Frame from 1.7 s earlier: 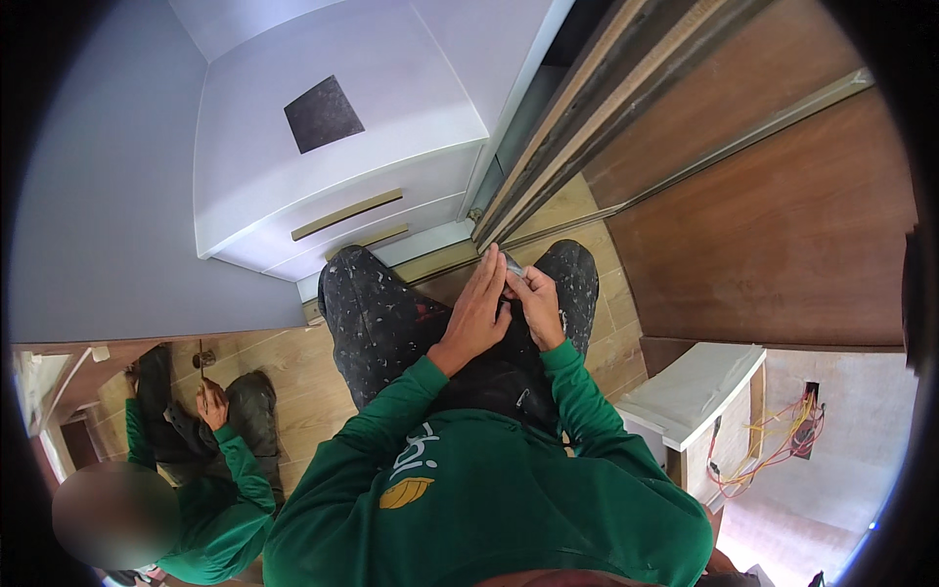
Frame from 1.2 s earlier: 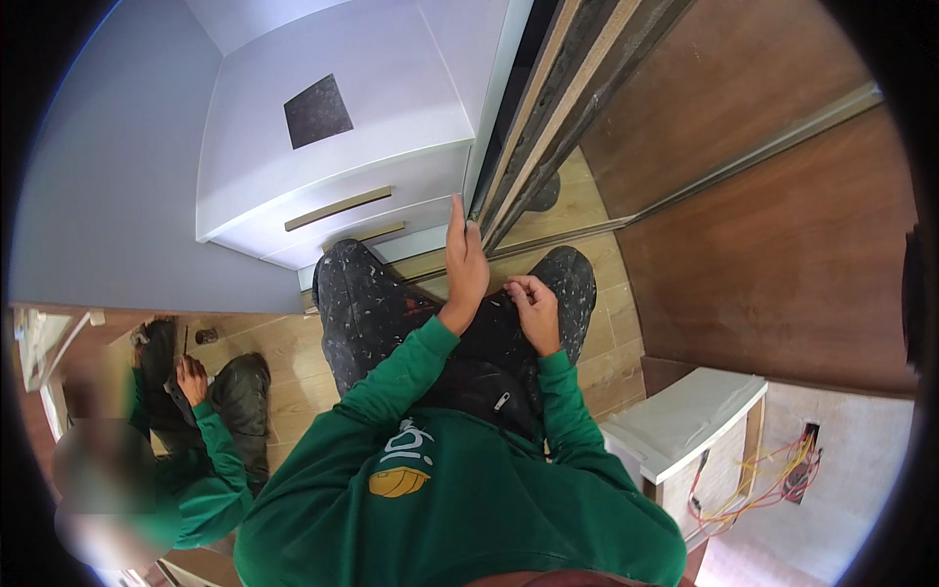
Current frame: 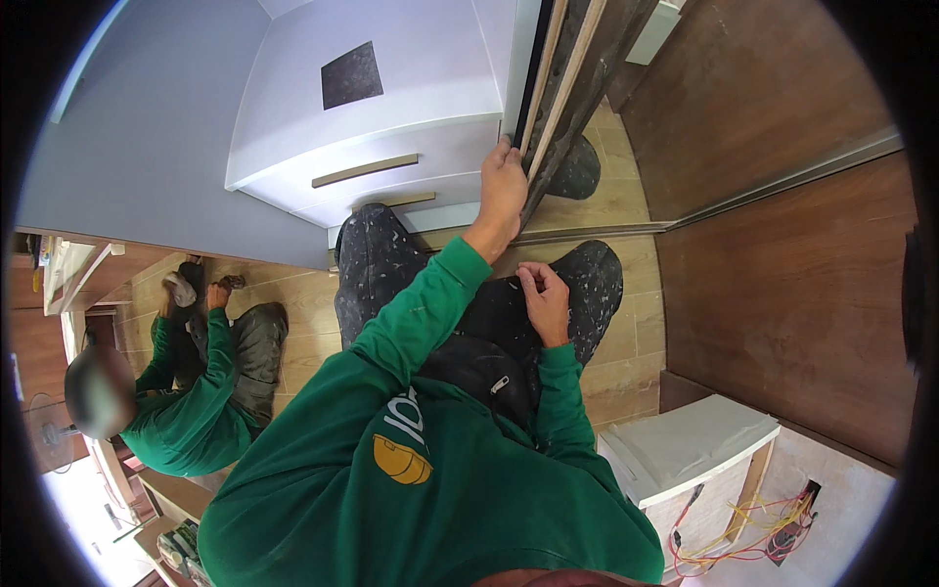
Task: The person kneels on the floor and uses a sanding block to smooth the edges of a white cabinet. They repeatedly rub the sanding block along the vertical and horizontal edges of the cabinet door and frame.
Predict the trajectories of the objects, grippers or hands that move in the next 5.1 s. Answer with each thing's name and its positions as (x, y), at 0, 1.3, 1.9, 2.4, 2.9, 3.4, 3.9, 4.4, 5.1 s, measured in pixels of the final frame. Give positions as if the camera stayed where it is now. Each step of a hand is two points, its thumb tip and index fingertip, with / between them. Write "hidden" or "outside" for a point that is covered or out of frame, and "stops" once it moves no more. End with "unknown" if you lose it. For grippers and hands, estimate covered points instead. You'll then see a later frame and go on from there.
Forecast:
left hand: (516, 149)/(517, 139) (518, 155)/(511, 139) (516, 156)/(507, 133) (520, 157)/(512, 137) (516, 171)/(509, 157) (518, 171)/(513, 161) (528, 147)/(515, 126) (511, 192)/(505, 180) (495, 205)/(499, 203)
right hand: (523, 270)/(524, 266) (525, 274)/(526, 270) (524, 276)/(525, 273) (525, 277)/(528, 274) (524, 281)/(527, 277) (527, 280)/(528, 276) (529, 283)/(532, 279) (524, 289)/(528, 285) (515, 294)/(520, 289)

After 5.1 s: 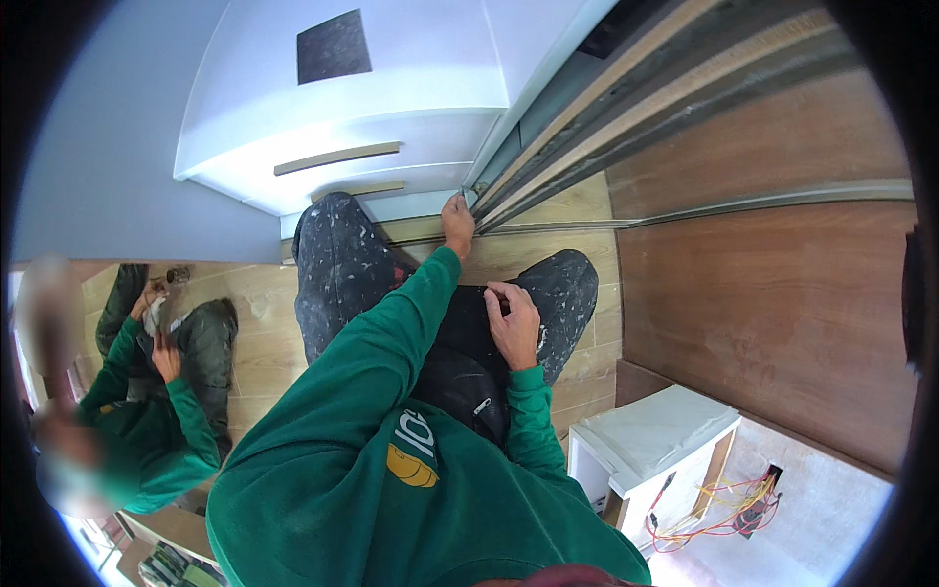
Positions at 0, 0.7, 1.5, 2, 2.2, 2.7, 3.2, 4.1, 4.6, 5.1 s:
gray folded sandpaper block: hidden (458, 189) (489, 142) hidden hidden hidden hidden hidden hidden hidden
left hand: (458, 194)/(460, 192) (461, 197)/(461, 181) (497, 159)/(487, 125) (522, 160)/(502, 119) (524, 164)/(502, 125) (508, 180)/(486, 156) (499, 189)/(480, 165) (486, 189)/(478, 170) (474, 194)/(467, 177) (464, 197)/(456, 182)

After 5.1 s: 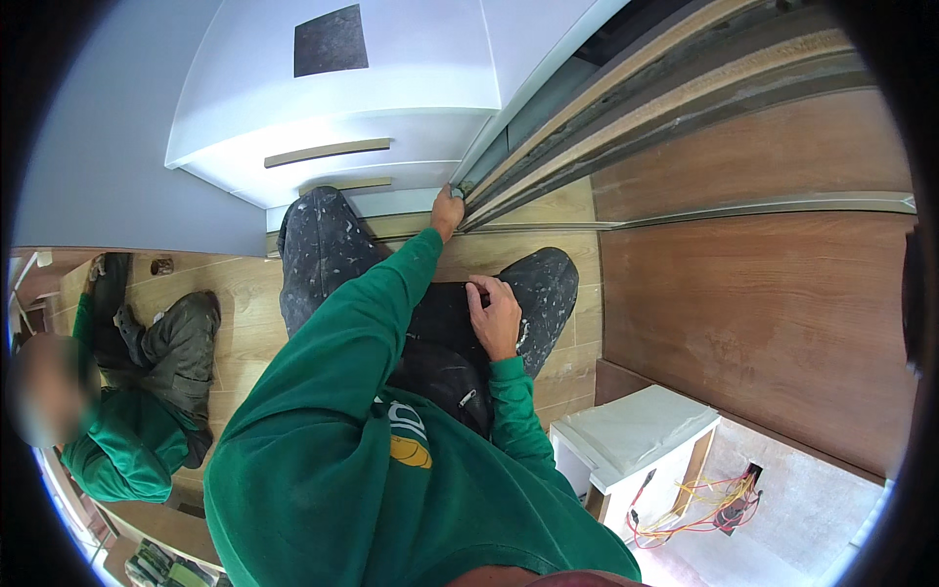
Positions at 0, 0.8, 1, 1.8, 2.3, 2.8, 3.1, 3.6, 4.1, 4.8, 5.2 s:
gray folded sandpaper block: hidden (494, 151) (490, 254) (542, 291) (541, 292) (540, 293) (538, 293) (539, 299) (543, 310) (538, 298) (537, 296)
left hand: (455, 196)/(448, 181) (488, 175)/(492, 138) (469, 261)/(483, 241) (545, 180)/(507, 128) (507, 170)/(483, 145) (490, 177)/(470, 166) (480, 173)/(467, 166) (474, 184)/(469, 176) (468, 197)/(468, 190) (495, 159)/(483, 154) (515, 146)/(495, 122)
right hand: (473, 286)/(477, 281) (482, 273)/(487, 263) (521, 262)/(517, 251) (573, 294)/(561, 307) (572, 295)/(561, 309) (572, 295)/(560, 309) (568, 295)/(557, 308) (568, 303)/(558, 314) (570, 315)/(560, 322) (566, 302)/(556, 310) (566, 299)/(556, 308)

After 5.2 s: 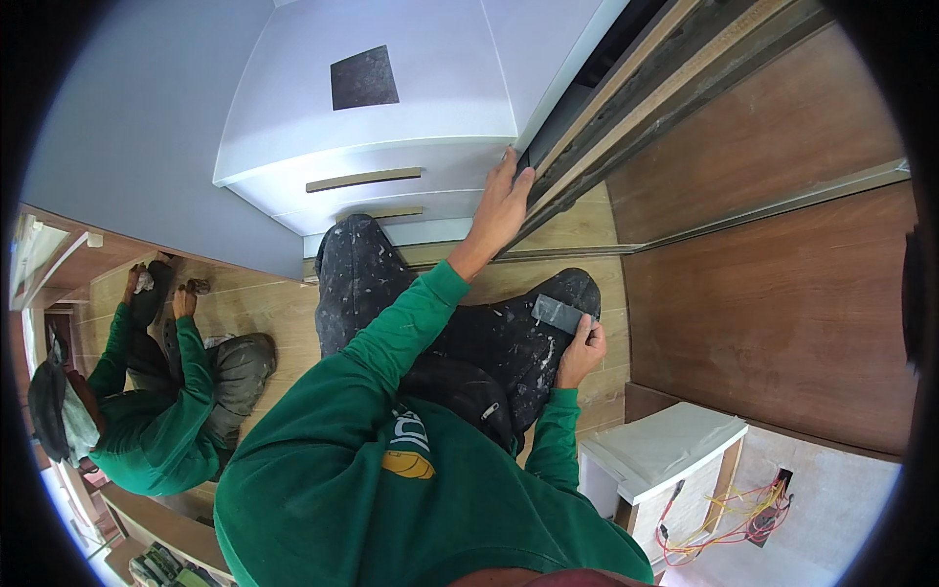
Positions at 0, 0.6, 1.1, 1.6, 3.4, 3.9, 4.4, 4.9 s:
left hand: (526, 169)/(508, 150) (514, 153)/(499, 165) (521, 163)/(508, 152) (503, 164)/(499, 160) (496, 159)/(492, 160) (507, 147)/(494, 155) (512, 148)/(496, 156) (503, 160)/(492, 168)

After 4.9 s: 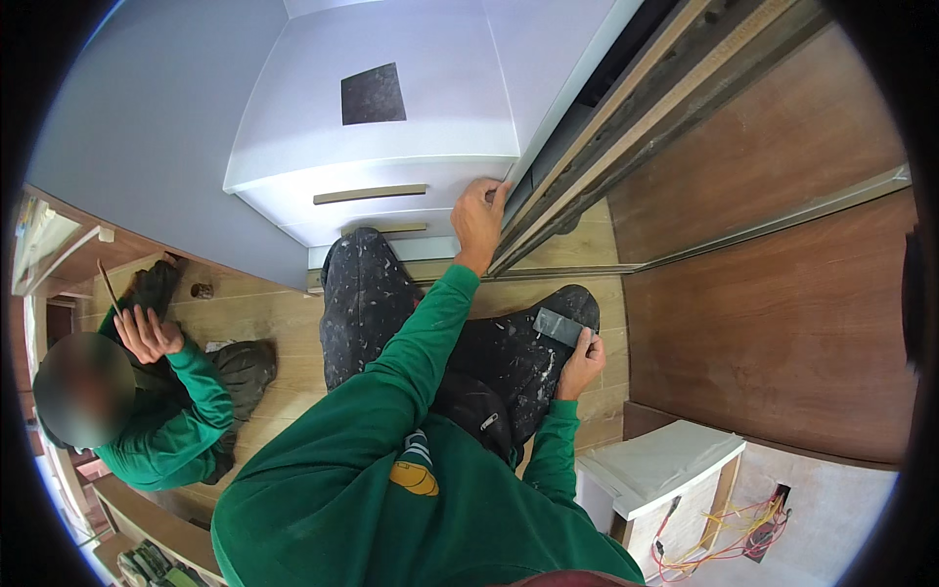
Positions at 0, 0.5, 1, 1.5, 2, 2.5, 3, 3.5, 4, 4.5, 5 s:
gray folded sandpaper block: (560, 327) (564, 327) (564, 326) (569, 325) (566, 323) (567, 325) (565, 329) (565, 328) (567, 328) (557, 332) (530, 240)
left hand: (507, 178)/(497, 186) (528, 157)/(529, 175) (526, 161)/(529, 173) (519, 180)/(518, 179) (561, 165)/(537, 124) (571, 203)/(535, 153) (542, 200)/(522, 167) (551, 175)/(524, 142) (554, 175)/(533, 144) (532, 313)/(537, 276) (519, 265)/(522, 224)
right hand: (589, 327)/(579, 339) (591, 328)/(583, 342) (592, 328)/(584, 341) (596, 326)/(587, 342) (596, 323)/(586, 340) (595, 327)/(586, 333) (592, 331)/(583, 343) (593, 329)/(584, 345) (594, 329)/(585, 344) (582, 318)/(575, 332) (574, 301)/(570, 305)

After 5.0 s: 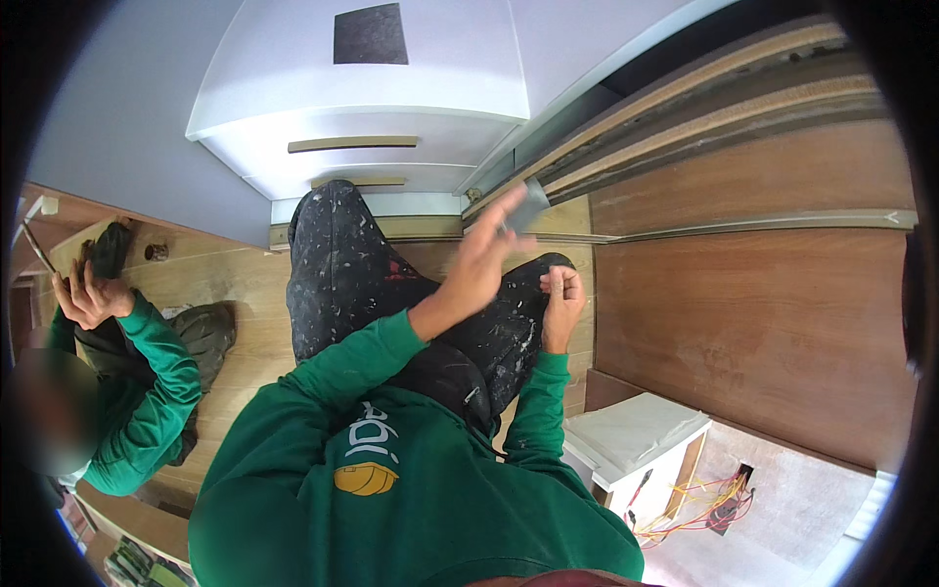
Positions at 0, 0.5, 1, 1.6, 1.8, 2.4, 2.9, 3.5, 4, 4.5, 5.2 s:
gray folded sandpaper block: (525, 207) (530, 109) (540, 104) (502, 222) (501, 298) (559, 320) (562, 322) (556, 324) (552, 323) stops
left hand: (512, 232)/(517, 189) (527, 154)/(521, 102) (534, 148)/(539, 82) (480, 248)/(501, 206) (489, 306)/(506, 283) (561, 177)/(540, 120) (541, 160)/(522, 127) (501, 178)/(490, 156) (476, 192)/(465, 177) (461, 200)/(451, 191) (459, 199)/(452, 185)
right hand: (553, 270)/(548, 273) (539, 272)/(535, 276) (536, 273)/(533, 277) (534, 276)/(532, 261) (520, 284)/(514, 274) (582, 313)/(574, 314) (583, 313)/(577, 314) (578, 315)/(570, 318) (574, 314)/(567, 319) (569, 319)/(563, 322) (568, 312)/(562, 315)

